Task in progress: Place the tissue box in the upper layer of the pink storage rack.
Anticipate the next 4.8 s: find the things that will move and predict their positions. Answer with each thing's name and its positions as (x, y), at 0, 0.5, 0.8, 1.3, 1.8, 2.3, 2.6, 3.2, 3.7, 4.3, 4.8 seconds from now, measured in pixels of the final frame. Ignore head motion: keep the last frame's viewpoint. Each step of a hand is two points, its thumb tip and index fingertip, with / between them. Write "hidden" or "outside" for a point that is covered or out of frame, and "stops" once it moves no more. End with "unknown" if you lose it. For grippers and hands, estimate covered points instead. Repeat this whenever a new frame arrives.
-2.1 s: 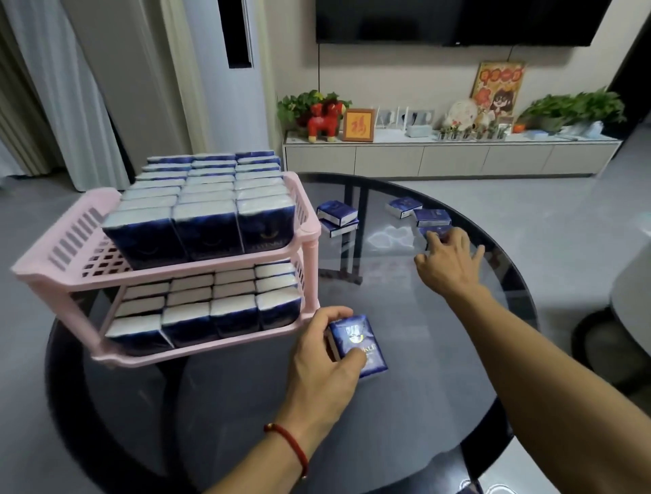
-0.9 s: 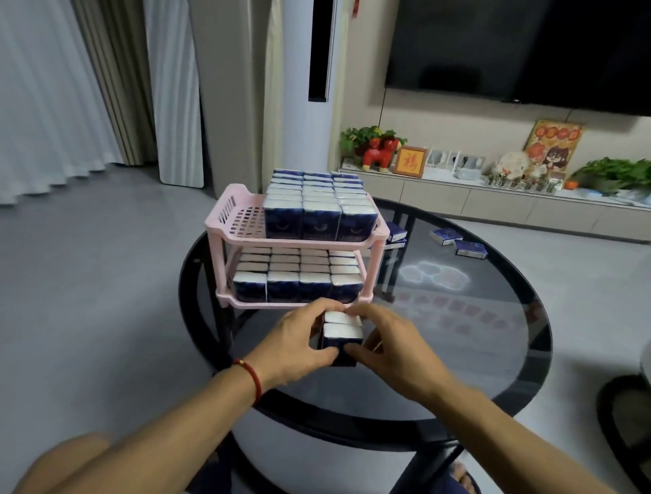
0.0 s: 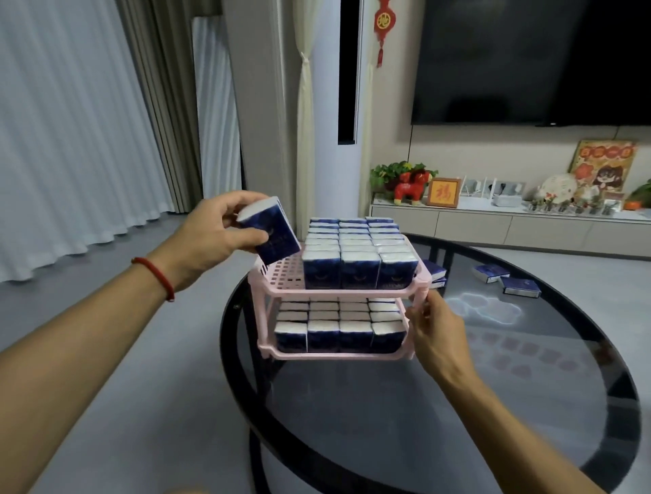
blue tissue pack: (260, 216) (296, 227) stops
blue tissue pack: (273, 233) (296, 246) (301, 245) (299, 242) (298, 243) (297, 244) (301, 240) stops
blue tissue pack: (434, 270) (434, 270) (434, 270) (434, 270) (434, 270) (434, 270) (434, 270) (434, 270) (456, 297) (463, 371) (456, 378)
blue tissue pack: hidden hidden hidden hidden hidden hidden hidden hidden (417, 285) (413, 286) (462, 337)
left hand: (261, 239)/(269, 207) (291, 250)/(304, 221) (296, 246)/(309, 225) (300, 257)/(308, 227) (297, 256)/(296, 210) (297, 256)/(293, 207) (289, 267)/(310, 249) (448, 384)/(460, 379) (457, 375)/(466, 372) (460, 364)/(460, 369) (462, 369)/(459, 372)
right hand: (412, 307)/(411, 307) (420, 310)/(423, 313) (419, 313)/(429, 320) (418, 312)/(425, 317) (418, 315)/(424, 315) (418, 318)/(421, 309) (441, 321)/(441, 305) (440, 292)/(443, 266) (457, 312)/(457, 290) (421, 301)/(404, 273) (464, 350)/(460, 322)

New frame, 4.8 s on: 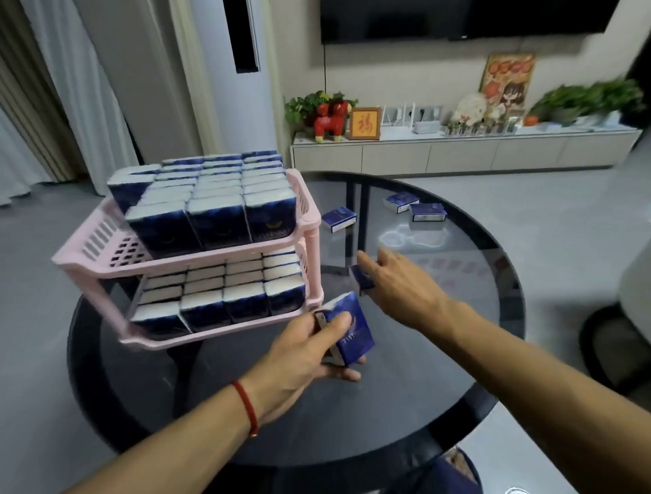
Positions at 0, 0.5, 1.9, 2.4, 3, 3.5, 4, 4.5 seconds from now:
blue tissue pack: (344, 328) (291, 351) (42, 155) (129, 181) (142, 184) (141, 179) (132, 182) (132, 182)
blue tissue pack: (362, 277) (347, 339) (43, 194) (126, 210) (135, 212) (134, 207) (127, 210) (127, 210)
left hand: (351, 316)/(355, 317) (297, 344)/(301, 317) (48, 206)/(49, 136) (129, 215)/(138, 170) (140, 236)/(159, 167) (147, 236)/(162, 173) (122, 218)/(110, 118) (325, 345)/(345, 329)
right hand: (369, 289)/(363, 260) (334, 348)/(356, 300) (298, 263)/(302, 225) (296, 251)/(313, 211) (310, 238)/(314, 213) (309, 245)/(314, 212) (323, 258)/(331, 217) (358, 257)/(363, 237)

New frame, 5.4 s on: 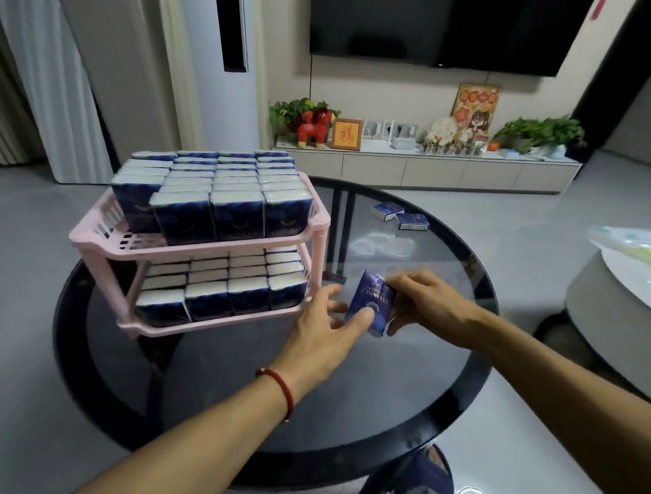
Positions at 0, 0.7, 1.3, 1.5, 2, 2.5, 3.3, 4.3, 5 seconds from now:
blue tissue pack: (371, 303) (355, 320) (330, 332) (325, 348) (264, 346) (181, 292) (135, 181) stops
blue tissue pack: (412, 221) (408, 221) (410, 298) (374, 340) (287, 363) (189, 332) (133, 214) (136, 215) (131, 207)
left hand: (369, 310)/(347, 288) (349, 335)/(339, 313) (328, 324)/(321, 299) (319, 330)/(328, 306) (272, 382)/(277, 313) (196, 339)/(197, 275) (130, 214)/(137, 166) (146, 229)/(160, 177) (330, 338)/(343, 325)
right hand: (386, 280)/(376, 303) (398, 232)/(407, 214) (420, 278)/(406, 297) (375, 294)/(374, 322) (292, 363)/(289, 322) (255, 316)/(261, 299) (315, 256)/(315, 247) (317, 262)/(314, 245) (367, 272)/(364, 255)

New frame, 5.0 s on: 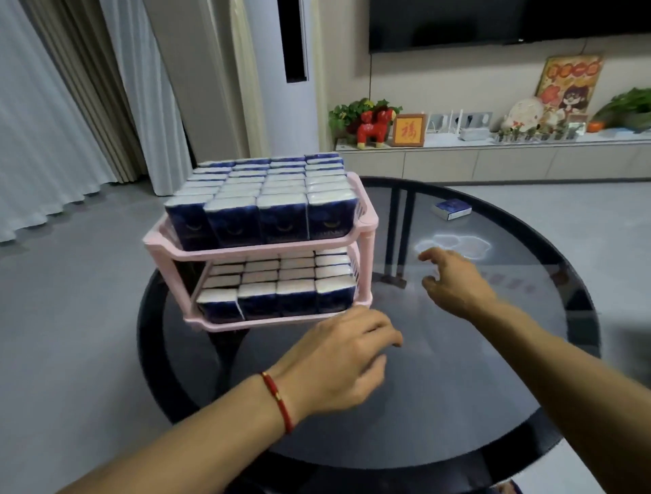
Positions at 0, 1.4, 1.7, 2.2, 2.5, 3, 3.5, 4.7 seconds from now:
blue tissue pack: (453, 209) (284, 347) (121, 204) (175, 227) (172, 226) (161, 219) stops
pink two-tier storage rack: (264, 253) (264, 253) (264, 253) (264, 253) (264, 253) (264, 253) (264, 253) (261, 238)
left hand: (377, 349)/(393, 336) (282, 334)/(290, 310) (118, 211)/(130, 171) (169, 230)/(178, 195) (183, 227)/(187, 193) (207, 181)/(219, 194) (223, 181)/(226, 189) (181, 270)/(192, 286)
right hand: (424, 278)/(421, 258) (298, 359)/(320, 319) (305, 327)/(293, 312) (310, 279)/(297, 244) (278, 219)/(292, 182) (303, 157)/(304, 177) (308, 133)/(298, 148) (360, 261)/(343, 252)

